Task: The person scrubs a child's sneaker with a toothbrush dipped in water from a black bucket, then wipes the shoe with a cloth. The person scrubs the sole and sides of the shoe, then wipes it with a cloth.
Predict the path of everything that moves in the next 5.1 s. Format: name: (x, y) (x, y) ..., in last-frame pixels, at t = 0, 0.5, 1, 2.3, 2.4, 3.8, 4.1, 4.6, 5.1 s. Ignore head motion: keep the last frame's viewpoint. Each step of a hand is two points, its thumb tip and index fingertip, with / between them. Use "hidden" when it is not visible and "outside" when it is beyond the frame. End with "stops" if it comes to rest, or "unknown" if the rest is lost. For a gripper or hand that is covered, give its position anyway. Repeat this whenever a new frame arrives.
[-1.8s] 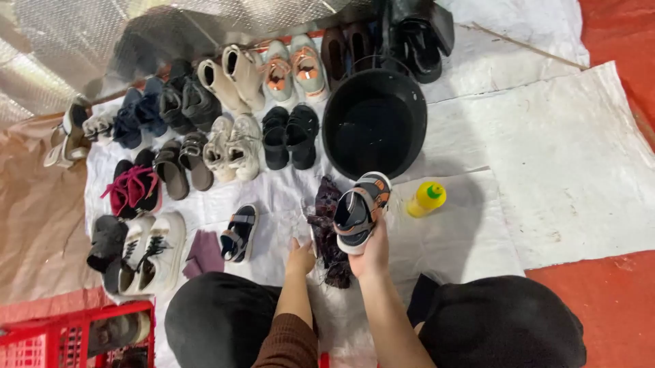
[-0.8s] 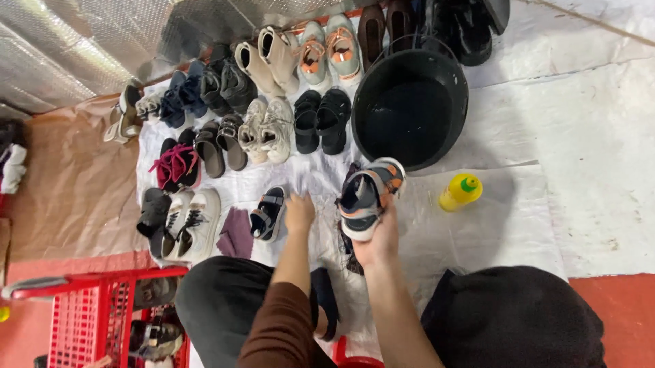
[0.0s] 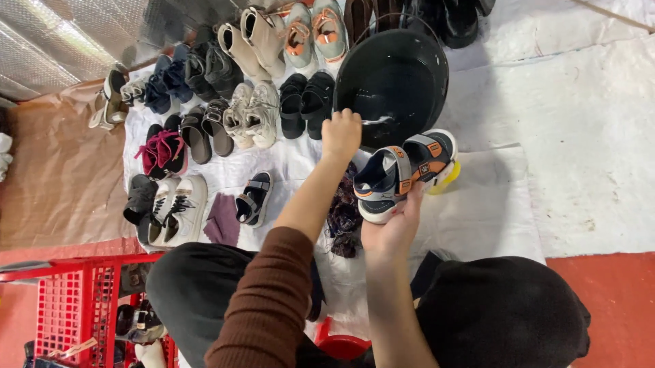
navy and orange child's sandal: (404, 174) (380, 166) (368, 167) (336, 185) (355, 188) (367, 200) (370, 196) (378, 195) (385, 193)
purple and white toothbrush: (365, 122) (348, 134) (352, 141) (307, 130) (301, 124) (313, 130) (307, 127) (334, 143) (340, 153)
left hand: (353, 126)/(352, 126) (335, 149)/(333, 147) (336, 148)/(336, 147) (317, 137)/(291, 133) (305, 131)/(289, 131) (320, 144)/(298, 119) (319, 142)/(290, 119) (352, 164)/(323, 142) (356, 170)/(325, 155)
right hand: (419, 181)/(412, 163) (385, 169)/(410, 172) (403, 180)/(392, 146) (312, 137)/(359, 153) (359, 142)/(361, 151) (370, 149)/(360, 179) (375, 139)/(372, 173) (375, 145)/(385, 167) (389, 143)/(406, 185)

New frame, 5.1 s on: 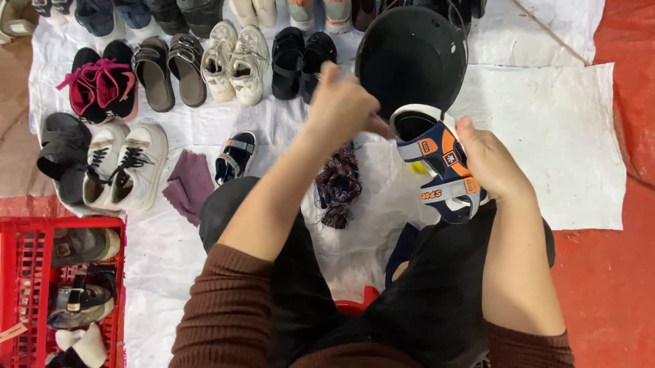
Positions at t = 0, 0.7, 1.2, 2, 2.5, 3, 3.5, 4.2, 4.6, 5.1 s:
navy and orange child's sandal: (437, 163) (443, 163) (445, 168) (446, 164) (459, 152) (438, 160) (479, 111) (477, 118) (477, 122) (489, 116)
purple and white toothbrush: (377, 120) (380, 111) (391, 113) (385, 95) (382, 101) (391, 110) (419, 123) (439, 142) (437, 144) (415, 108)
left hand: (394, 139)/(357, 119) (389, 125)/(362, 100) (410, 133)/(377, 109) (401, 109)/(362, 88) (393, 112)/(351, 104) (416, 130)/(377, 109) (420, 124)/(394, 123) (443, 140)/(401, 160) (434, 146)/(395, 155) (415, 114)/(380, 123)
right hand: (461, 115)/(454, 157) (468, 113)/(482, 156) (461, 115)/(435, 162) (470, 113)/(437, 155) (505, 106)/(459, 148) (460, 110)/(425, 141) (542, 73)/(488, 89) (536, 95)/(475, 90) (539, 90)/(483, 97) (557, 97)/(503, 92)

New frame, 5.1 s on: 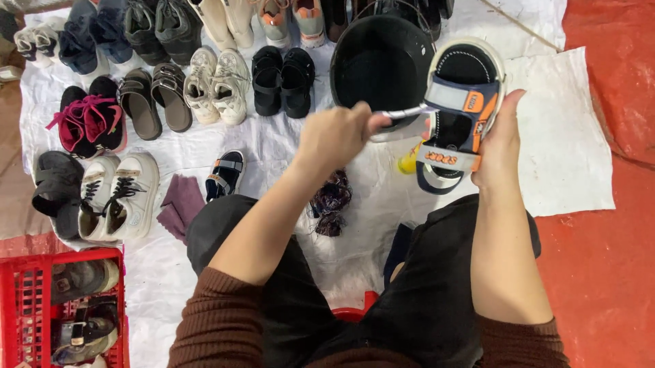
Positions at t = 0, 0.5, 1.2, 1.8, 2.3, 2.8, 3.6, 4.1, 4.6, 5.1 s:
navy and orange child's sandal: (458, 114) (465, 114) (446, 116) (440, 117) (461, 116) (531, 103) (532, 106) (558, 111) (557, 114) (543, 71)
purple and white toothbrush: (389, 114) (397, 126) (404, 138) (392, 109) (401, 126) (336, 116) (349, 104) (348, 99) (342, 109) (361, 115)
left hand: (388, 120)/(358, 131) (392, 129)/(363, 136) (401, 144)/(371, 146) (392, 115)/(366, 127) (394, 130)/(368, 140) (318, 122)/(325, 121) (334, 112)/(337, 114) (336, 110)/(338, 104) (327, 122)/(331, 121) (352, 130)/(358, 142)
right hand: (517, 92)/(471, 91) (526, 93)/(479, 91) (498, 93)/(462, 93) (495, 93)/(456, 100) (521, 93)/(481, 88) (579, 113)/(539, 83) (579, 116)/(530, 84) (616, 121)/(567, 83) (618, 135)/(574, 79) (589, 99)/(530, 54)

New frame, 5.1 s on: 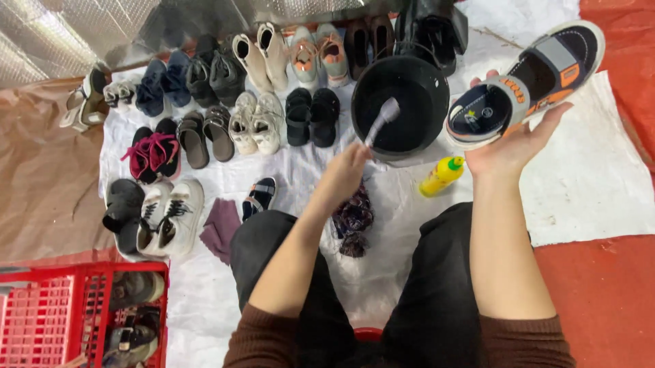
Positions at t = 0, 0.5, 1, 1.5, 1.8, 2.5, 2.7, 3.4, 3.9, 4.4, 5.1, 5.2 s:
navy and orange child's sandal: (525, 87) (514, 74) (449, 86) (446, 87) (471, 77) (537, 88) (547, 94) (543, 81) (535, 76) (478, 77) (442, 130) (434, 134)
purple and white toothbrush: (372, 135) (404, 155) (399, 154) (387, 143) (415, 160) (373, 144) (362, 150) (375, 135) (359, 142) (365, 106) (383, 129) (368, 112)
left hand: (364, 148)/(371, 159) (396, 165)/(390, 169) (394, 163)/(384, 167) (382, 151)/(377, 152) (406, 170)/(394, 172) (361, 153)/(369, 153) (347, 160)/(351, 160) (355, 142)/(359, 145) (352, 153)/(350, 145) (345, 122)/(352, 115) (400, 123)/(371, 140) (388, 106)/(359, 125)
right hand: (567, 108)/(514, 75) (551, 104)/(488, 71) (487, 101)/(434, 80) (489, 105)/(429, 88) (514, 98)/(439, 85) (578, 114)/(546, 73) (603, 109)/(553, 67) (592, 90)/(546, 58) (585, 88)/(536, 61) (516, 74)/(493, 66) (467, 91)/(427, 120) (459, 94)/(419, 128)

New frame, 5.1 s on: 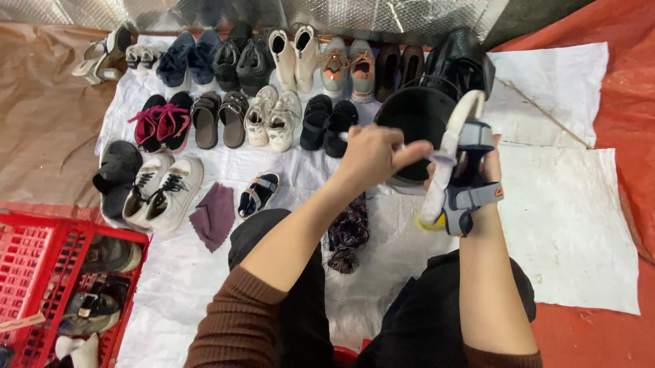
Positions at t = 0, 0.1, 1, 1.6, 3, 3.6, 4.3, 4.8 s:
navy and orange child's sandal: (463, 166) (453, 168) (439, 194) (439, 208) (409, 175) (409, 179) (410, 167) (420, 162)
purple and white toothbrush: (409, 151) (398, 131) (365, 119) (379, 134) (354, 125) (372, 127) (351, 112) (352, 108)
left hand: (430, 149)/(393, 160) (421, 130)/(385, 142) (384, 114)/(355, 133) (378, 119)/(364, 157) (385, 131)/(338, 138) (403, 137)/(361, 131) (365, 106)/(329, 130) (359, 100)/(334, 128)
right hand: (496, 135)/(450, 153) (486, 136)/(441, 159) (453, 143)/(422, 137) (448, 172)/(424, 168) (400, 162)/(433, 175) (404, 163)/(424, 174) (401, 166)/(417, 145) (420, 160)/(435, 167)

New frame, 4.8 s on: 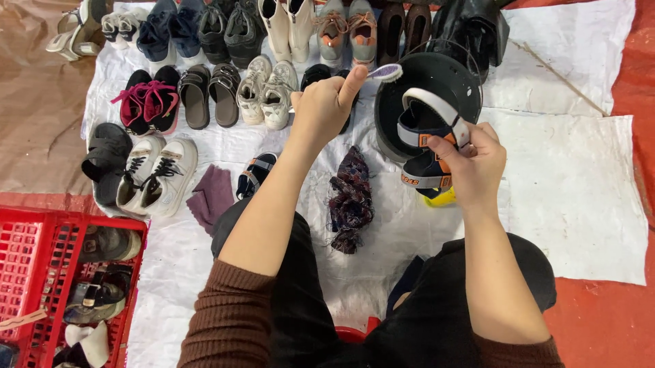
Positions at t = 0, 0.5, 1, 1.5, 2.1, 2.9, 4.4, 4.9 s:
navy and orange child's sandal: (430, 140) (430, 140) (405, 152) (400, 154) (384, 167) (386, 141) (450, 177) (463, 177)
purple and white toothbrush: (353, 82) (398, 74) (390, 74) (389, 79) (379, 83) (359, 74) (382, 145) (387, 148)
left hand: (361, 72)/(334, 105) (421, 93)/(422, 94) (412, 95)/(409, 97) (411, 98)/(408, 102) (402, 96)/(418, 104) (387, 91)/(390, 89) (404, 168)/(367, 147) (399, 177)/(369, 150)
right hand: (429, 138)/(446, 146) (450, 137)/(446, 118) (444, 143)/(442, 133) (442, 145)/(440, 134) (426, 150)/(426, 141) (405, 141)/(419, 117) (497, 159)/(496, 144) (510, 152)/(507, 144)

